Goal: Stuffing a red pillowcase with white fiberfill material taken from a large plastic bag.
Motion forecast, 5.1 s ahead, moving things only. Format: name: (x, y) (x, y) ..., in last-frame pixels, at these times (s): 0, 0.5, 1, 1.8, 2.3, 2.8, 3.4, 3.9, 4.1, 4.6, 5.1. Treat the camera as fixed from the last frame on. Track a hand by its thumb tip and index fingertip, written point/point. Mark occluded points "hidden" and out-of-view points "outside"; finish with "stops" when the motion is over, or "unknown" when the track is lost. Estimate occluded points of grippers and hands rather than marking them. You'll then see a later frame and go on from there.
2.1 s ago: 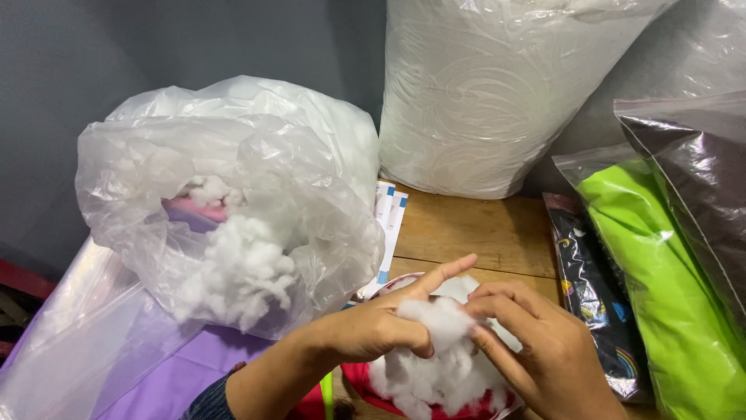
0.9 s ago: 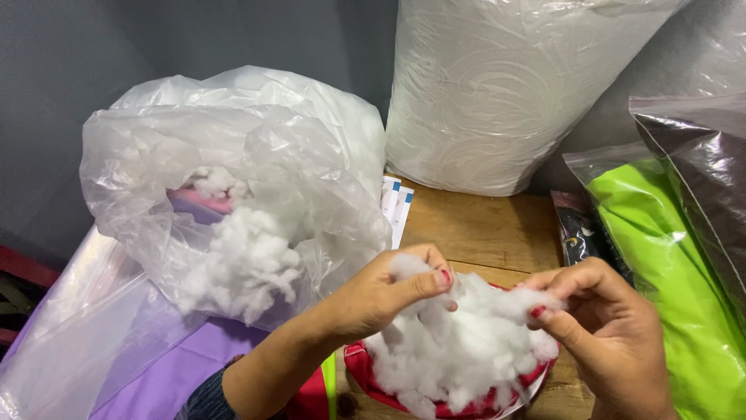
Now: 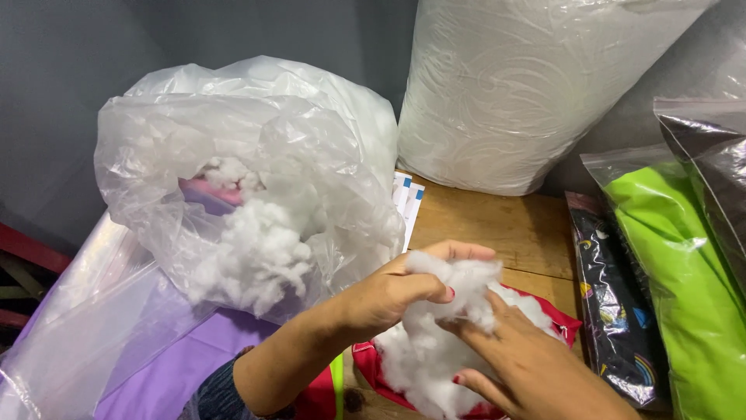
white fiberfill clump: (455, 327) (462, 332) (474, 333) (462, 346) (481, 339) (472, 337) (471, 337) (476, 338) (479, 336) (476, 341) (468, 338)
left hand: (447, 296)/(494, 259) (451, 322)/(506, 281) (452, 288)/(469, 265) (455, 353)/(491, 319) (465, 317)/(473, 299) (472, 306)/(462, 299) (473, 306)/(468, 317) (471, 319)/(471, 325) (463, 314)/(462, 322) (442, 303)/(444, 291) (436, 349)/(442, 349)
right hand: (454, 379)/(437, 321) (504, 338)/(498, 326) (574, 336)/(573, 325) (480, 352)/(469, 334) (565, 317)/(552, 316) (550, 320)/(540, 315) (506, 344)/(501, 299) (531, 347)/(530, 339) (559, 352)/(563, 350) (571, 359)/(555, 343) (476, 392)/(463, 332)

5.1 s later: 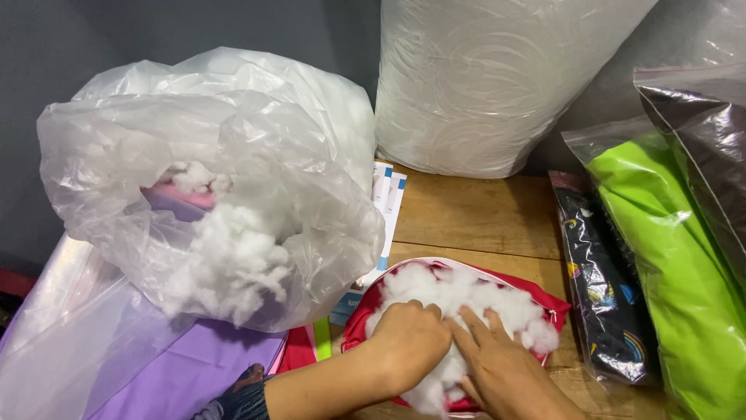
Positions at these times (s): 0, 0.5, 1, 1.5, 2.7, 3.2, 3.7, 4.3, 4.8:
white fiberfill clump: (457, 327) (453, 335) (455, 332) (455, 329) (466, 332) (454, 332) (453, 331) (477, 326) (485, 322)
left hand: (426, 340)/(432, 340) (433, 336)/(427, 310) (445, 330)/(471, 269) (449, 311)/(463, 276) (453, 289)/(447, 287) (455, 285)/(446, 278) (438, 291)/(459, 271) (447, 314)/(460, 262) (449, 308)/(454, 262)
right hand: (468, 380)/(452, 321) (471, 375)/(462, 306) (487, 349)/(482, 286) (504, 313)/(490, 301) (554, 280)/(545, 278) (493, 344)/(489, 343) (513, 339)/(513, 338) (559, 304)/(541, 295) (590, 314)/(573, 308)

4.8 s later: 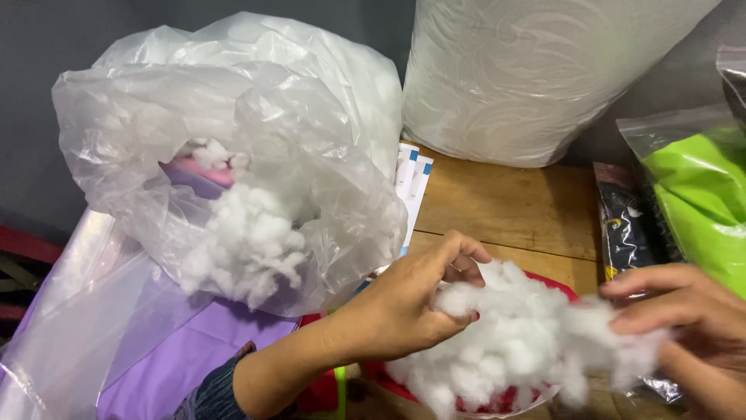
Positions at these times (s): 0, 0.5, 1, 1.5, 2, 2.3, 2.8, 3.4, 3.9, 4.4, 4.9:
red zippered pillowcase: (478, 344) (478, 344) (478, 344) (478, 344) (478, 344) (478, 344) (478, 344) (478, 344) (478, 344) (478, 344) (471, 329)
white fiberfill clump: (513, 334) (495, 360) (488, 380) (463, 388) (487, 397) (488, 399) outside outside (516, 370) (486, 352) (464, 326)
left hand: (474, 317)/(484, 268) (478, 360)/(503, 275) (445, 347)/(446, 323) (402, 374)/(407, 359) (417, 381)/(418, 363) (418, 395)/(411, 391) outside (505, 386)/(489, 390) (540, 388)/(549, 386) (404, 338)/(401, 337) (453, 377)/(452, 345)
right hand: (636, 336)/(617, 327) (535, 378)/(519, 379) (576, 361)/(561, 344) (513, 367)/(506, 342) outside outside outside (588, 371)/(520, 335) (566, 370)/(563, 365) (605, 346)/(609, 344) (470, 380)/(455, 322)

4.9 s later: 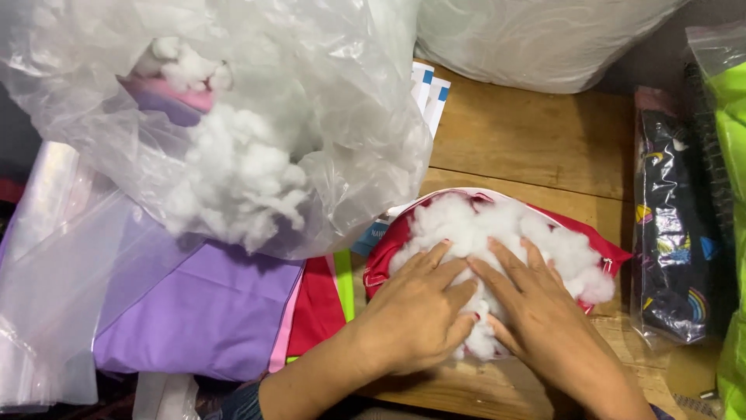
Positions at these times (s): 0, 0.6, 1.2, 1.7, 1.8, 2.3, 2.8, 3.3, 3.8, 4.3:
red zippered pillowcase: (490, 271) (490, 277) (494, 274) (492, 268) (488, 272) (489, 279) (488, 281) (480, 275) (495, 284) (511, 292)
white fiberfill clump: (484, 268) (498, 264) (498, 260) (497, 256) (488, 261) (499, 270) (504, 279) (502, 277) (506, 279) (497, 289)
left hand: (474, 320)/(471, 288) (460, 313)/(487, 262) (465, 314)/(487, 254) (469, 280)/(465, 265) (452, 295)/(474, 250) (478, 322)/(517, 241) (478, 308)/(501, 253) (481, 304)/(503, 256) (499, 275)/(512, 242) (398, 271)/(400, 241)
right hand: (485, 321)/(474, 263) (499, 315)/(493, 260) (498, 297)/(500, 242) (490, 287)/(507, 233) (485, 294)/(513, 274) (504, 283)/(519, 238) (590, 260)/(581, 225) (570, 229)/(566, 220) (566, 261)/(575, 228) (463, 306)/(457, 263)

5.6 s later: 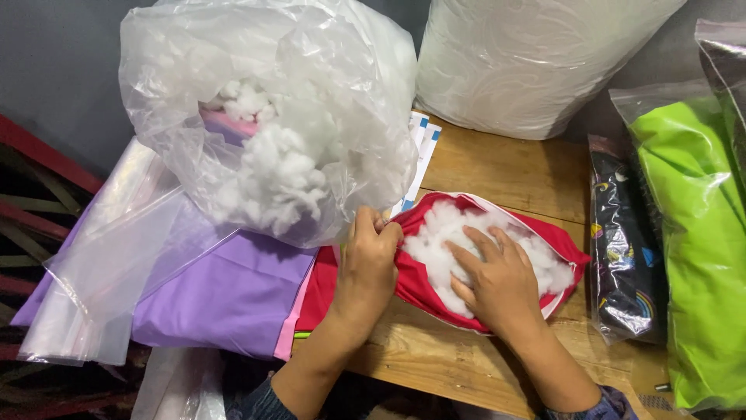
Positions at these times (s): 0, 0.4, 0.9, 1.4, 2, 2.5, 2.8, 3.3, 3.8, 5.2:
red zippered pillowcase: (480, 264) (481, 264) (483, 266) (484, 258) (481, 259) (486, 250) (476, 258) (488, 232) (488, 254) (482, 256)
white fiberfill clump: (476, 257) (470, 254) (500, 256) (490, 262) (478, 247) (491, 238) (467, 249) (482, 223) (480, 245) (476, 253)
white fiberfill clump: (277, 177) (277, 177) (277, 177) (277, 177) (277, 177) (277, 177) (277, 177) (277, 177) (277, 177) (281, 129)
left hand: (379, 248)/(393, 243) (388, 252)/(389, 244) (527, 309)/(536, 255) (464, 270)/(479, 249) (446, 265)/(464, 257) (445, 280)/(480, 262) (419, 256)/(449, 250) (467, 266)/(495, 210) (482, 262)/(483, 225) (246, 121)/(255, 113)
right hand: (453, 275)/(450, 247) (445, 264)/(457, 231) (574, 250)/(570, 226) (595, 235)/(592, 217) (511, 286)/(490, 249) (529, 258)/(526, 222) (478, 251)/(486, 222) (497, 256)/(505, 213) (478, 263)/(483, 223) (298, 134)/(279, 101)

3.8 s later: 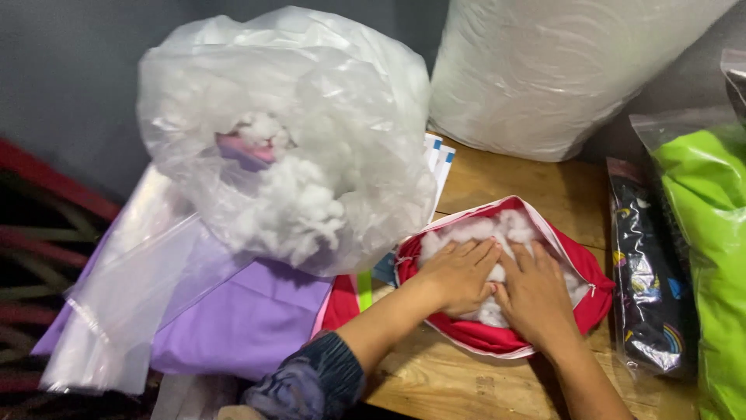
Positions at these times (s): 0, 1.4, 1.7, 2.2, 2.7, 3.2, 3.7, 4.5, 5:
white fiberfill clump: (495, 268) (494, 285) stops
white fiberfill clump: (289, 212) (283, 164) (298, 163) (347, 156) (370, 163) (507, 231) (503, 213) (496, 221) (444, 170)
left hand: (497, 286)/(498, 247) (259, 153)/(268, 144) (285, 185)/(296, 164) (300, 164)/(300, 148) (282, 155)/(245, 98) (446, 261)/(446, 137) (519, 204)/(523, 164) (496, 219)/(489, 203) (466, 188)/(453, 174)
right hand: (492, 285)/(497, 243) (313, 170)/(294, 139) (295, 205)/(292, 171) (370, 161)/(375, 152) (395, 152)/(394, 144) (510, 234)/(513, 222) (491, 253)/(513, 182) (556, 215)/(556, 194) (662, 181)/(698, 150)

